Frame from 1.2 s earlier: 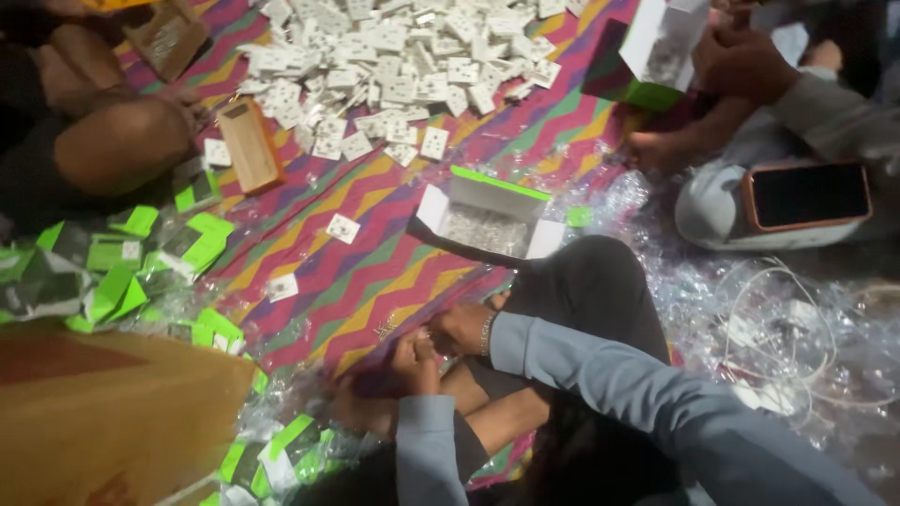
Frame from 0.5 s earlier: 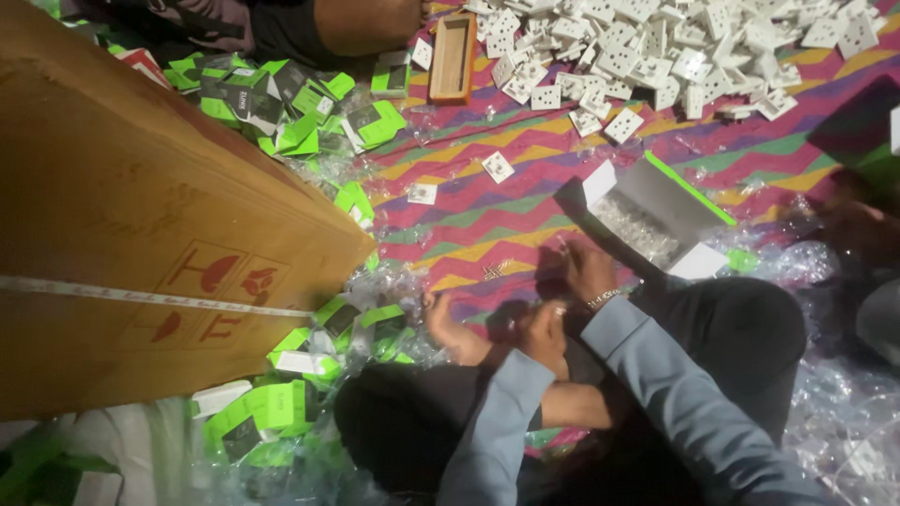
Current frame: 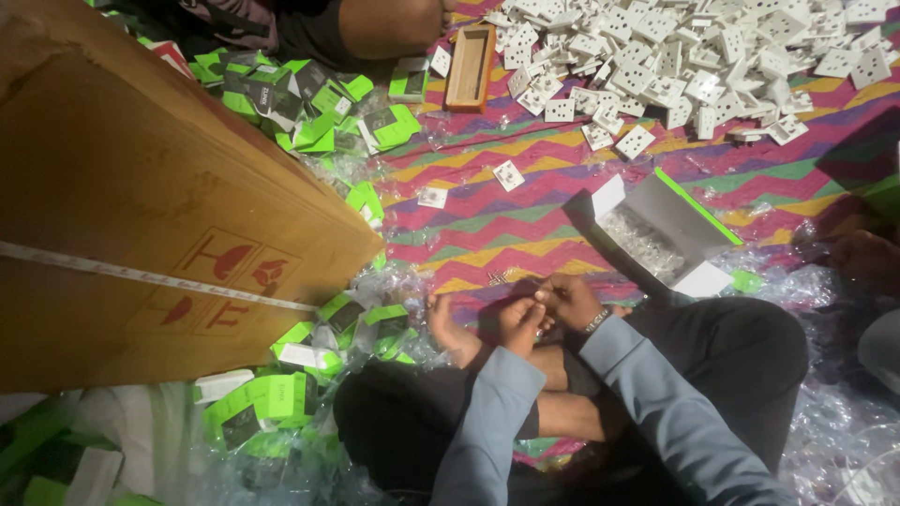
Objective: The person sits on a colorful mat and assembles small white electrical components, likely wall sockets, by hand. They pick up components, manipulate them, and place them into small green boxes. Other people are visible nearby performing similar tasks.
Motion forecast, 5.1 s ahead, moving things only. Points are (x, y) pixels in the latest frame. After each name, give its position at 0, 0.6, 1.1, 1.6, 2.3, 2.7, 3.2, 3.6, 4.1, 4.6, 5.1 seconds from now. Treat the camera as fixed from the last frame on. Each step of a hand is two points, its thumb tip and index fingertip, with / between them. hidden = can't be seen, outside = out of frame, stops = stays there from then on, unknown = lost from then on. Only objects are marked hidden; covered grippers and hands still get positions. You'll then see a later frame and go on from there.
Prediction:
small thin screwdriver: (541, 285) (540, 282) (539, 280) (519, 299) (529, 320) (534, 332) (531, 335) (530, 334) (529, 333) (530, 333) (637, 233)
small metal socket terminal: (540, 304) (534, 295) (523, 301) (512, 308) hidden hidden hidden hidden hidden hidden hidden
left hand: (544, 300)/(549, 299) (535, 302)/(534, 305) (544, 330)/(546, 338) (511, 300)/(518, 299) (488, 278)/(487, 280) (497, 288)/(494, 282) (496, 284)/(492, 284) (485, 289)/(486, 283) (487, 289)/(486, 281) (483, 285)/(482, 282) (544, 332)/(532, 343)
right hand: (536, 292)/(538, 297) (531, 288)/(537, 287) (540, 276)/(546, 277) (511, 308)/(518, 307) (528, 362)/(524, 353) (534, 339)/(534, 330) (534, 342)/(535, 331) (530, 343)/(524, 327) (527, 341)/(522, 327) (528, 341)/(525, 325) (635, 249)/(635, 244)

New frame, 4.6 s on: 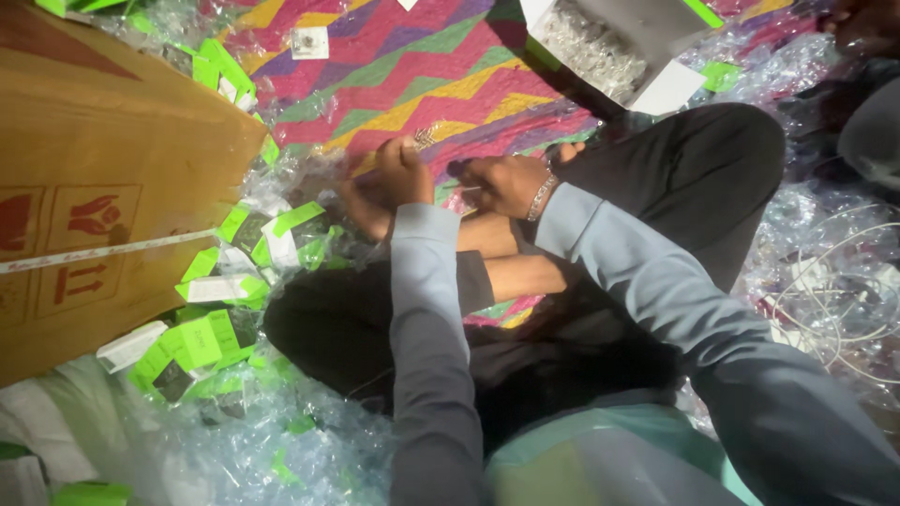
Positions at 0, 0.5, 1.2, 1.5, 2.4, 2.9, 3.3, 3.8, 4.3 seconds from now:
small thin screwdriver: (470, 188) (583, 28) (620, 5) (533, 118) (468, 160) (469, 161) hidden hidden hidden
small metal socket terminal: hidden hidden (580, 36) (501, 163) (458, 156) (456, 159) hidden hidden hidden
left hand: (409, 141)/(408, 138) (488, 181)/(479, 196) (494, 165)/(494, 161) (507, 173)/(511, 166) (455, 156)/(461, 152) (454, 163)/(455, 152) (445, 161)/(442, 152) (430, 160)/(427, 148) (539, 264)/(553, 250)
right hand: (470, 199)/(464, 180) (583, 51)/(582, 43) (583, 35)/(580, 31) (500, 142)/(500, 137) (486, 172)/(473, 153) (487, 188)/(469, 155) (480, 189)/(467, 156) (464, 179)/(449, 151) (447, 184)/(439, 161)

